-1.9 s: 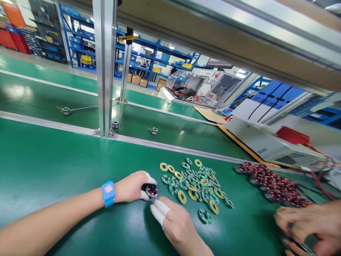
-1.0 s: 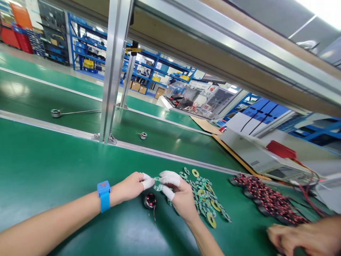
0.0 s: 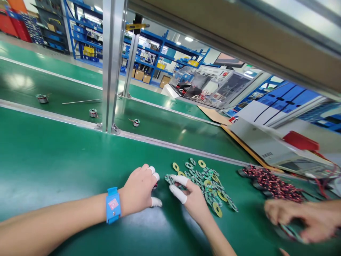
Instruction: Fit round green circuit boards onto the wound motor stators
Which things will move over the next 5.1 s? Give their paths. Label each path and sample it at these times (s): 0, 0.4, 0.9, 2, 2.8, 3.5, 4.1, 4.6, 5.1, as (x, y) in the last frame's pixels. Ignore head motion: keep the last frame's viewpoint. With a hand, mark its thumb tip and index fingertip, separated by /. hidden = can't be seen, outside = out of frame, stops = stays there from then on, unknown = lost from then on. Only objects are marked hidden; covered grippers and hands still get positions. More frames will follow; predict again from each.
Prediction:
round green circuit board: (170, 180) (170, 181) (155, 186) stops
left hand: (160, 209)/(154, 187) (159, 203)/(152, 181) (153, 199)/(147, 185) (157, 197)/(147, 188) (155, 198)/(148, 189) (153, 198)/(147, 188) (153, 199)/(148, 190) (154, 198)/(148, 189) (156, 204)/(149, 189)
right hand: (171, 185)/(168, 179) (169, 188)/(166, 179) (156, 192)/(151, 179) (156, 192)/(151, 183) (155, 194)/(154, 191) (156, 194)/(155, 192) (160, 195)/(154, 191) (156, 194)/(155, 190) (160, 182)/(159, 185)

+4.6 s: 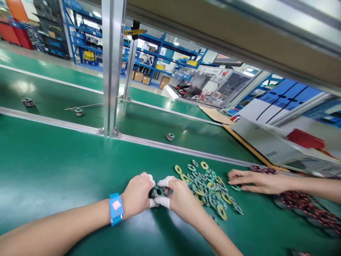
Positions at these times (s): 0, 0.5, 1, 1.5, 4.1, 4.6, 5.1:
copper-wound motor stator: (155, 193) (156, 193) (156, 193) (166, 194) (169, 157) stops
round green circuit board: (158, 191) (159, 192) (159, 192) (167, 191) (169, 152) stops
left hand: (157, 203)/(151, 194) (159, 208)/(152, 193) (159, 208)/(152, 193) (155, 200)/(158, 205) unknown
right hand: (159, 198)/(158, 194) (163, 186)/(162, 190) (163, 188)/(162, 192) (164, 200)/(158, 185) unknown

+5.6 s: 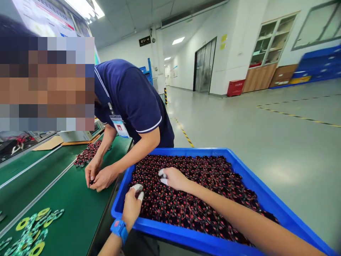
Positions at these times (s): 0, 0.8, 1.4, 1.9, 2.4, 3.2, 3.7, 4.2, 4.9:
bunch of wound motor stators: hidden (149, 188) (150, 188) (151, 186) (140, 213) hidden hidden hidden hidden
left hand: (140, 190)/(142, 185) (147, 195)/(147, 189) (148, 194)/(147, 187) (150, 194)/(146, 187) (139, 246)/(132, 228) unknown
right hand: (161, 179)/(158, 178) (154, 195)/(153, 190) (157, 195)/(154, 192) (158, 191)/(155, 191) (154, 215)/(149, 216) outside outside unknown

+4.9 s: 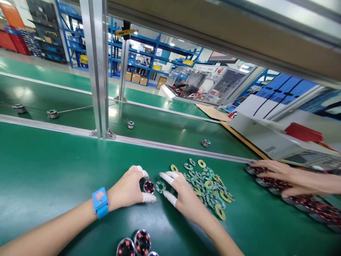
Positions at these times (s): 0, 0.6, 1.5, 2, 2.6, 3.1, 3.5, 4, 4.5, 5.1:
round green circuit board: (160, 187) (163, 182) (150, 186) (150, 186) (153, 188) (150, 186) stops
left hand: (155, 198)/(149, 181) (151, 200)/(146, 186) (150, 196)/(143, 188) (146, 195)/(142, 189) (145, 196)/(148, 198) (135, 184)/(149, 175) (147, 194)/(152, 173) (148, 193)/(154, 178) (149, 193)/(153, 180) (146, 195)/(149, 178)
right hand: (167, 191)/(159, 176) (163, 186)/(164, 180) (151, 189)/(151, 183) (150, 191)/(149, 177) (155, 195)/(147, 181) (153, 193)/(147, 178) (153, 190)/(150, 176) (154, 196)/(157, 202) (149, 205)/(148, 215) (153, 193)/(150, 178)

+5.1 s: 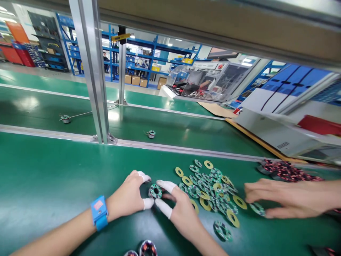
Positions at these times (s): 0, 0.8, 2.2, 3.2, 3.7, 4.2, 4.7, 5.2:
copper-wound motor stator: (155, 193) (159, 192) (166, 192) (156, 194) (137, 134) (126, 133) stops
round green circuit board: (156, 191) (160, 190) (166, 189) (157, 192) (137, 131) (126, 131) stops
copper-wound motor stator: (148, 249) (148, 249) (148, 249) (148, 249) (162, 193) (150, 191) (153, 191) (153, 192)
left hand: (150, 202)/(153, 183) (157, 200)/(152, 199) (153, 202)/(152, 205) (155, 213)/(160, 188) (140, 143)/(141, 131) (155, 200)/(163, 191) (147, 195)/(154, 194) (144, 197)/(158, 183)
right hand: (158, 199)/(154, 183) (157, 198)/(152, 185) (160, 201)/(156, 188) outside/(146, 245) (166, 206)/(157, 191) (160, 199)/(151, 195) (157, 214)/(154, 220) (180, 173)/(177, 167)

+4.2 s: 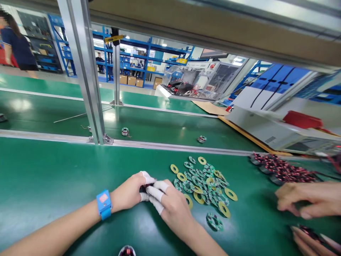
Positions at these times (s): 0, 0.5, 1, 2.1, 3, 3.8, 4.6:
round green circuit board: hidden hidden (174, 169) (156, 184) (152, 187) stops
left hand: (151, 196)/(159, 187) (144, 193)/(151, 191) (141, 194)/(153, 180) (154, 202)/(146, 187) (155, 199)/(146, 190) (156, 198)/(146, 190) (157, 196)/(147, 191)
right hand: (156, 195)/(147, 191) (153, 209)/(151, 215) (175, 170)/(172, 165) (156, 190)/(152, 180) (151, 192)/(148, 185) (152, 193)/(149, 188) (153, 193)/(150, 181)

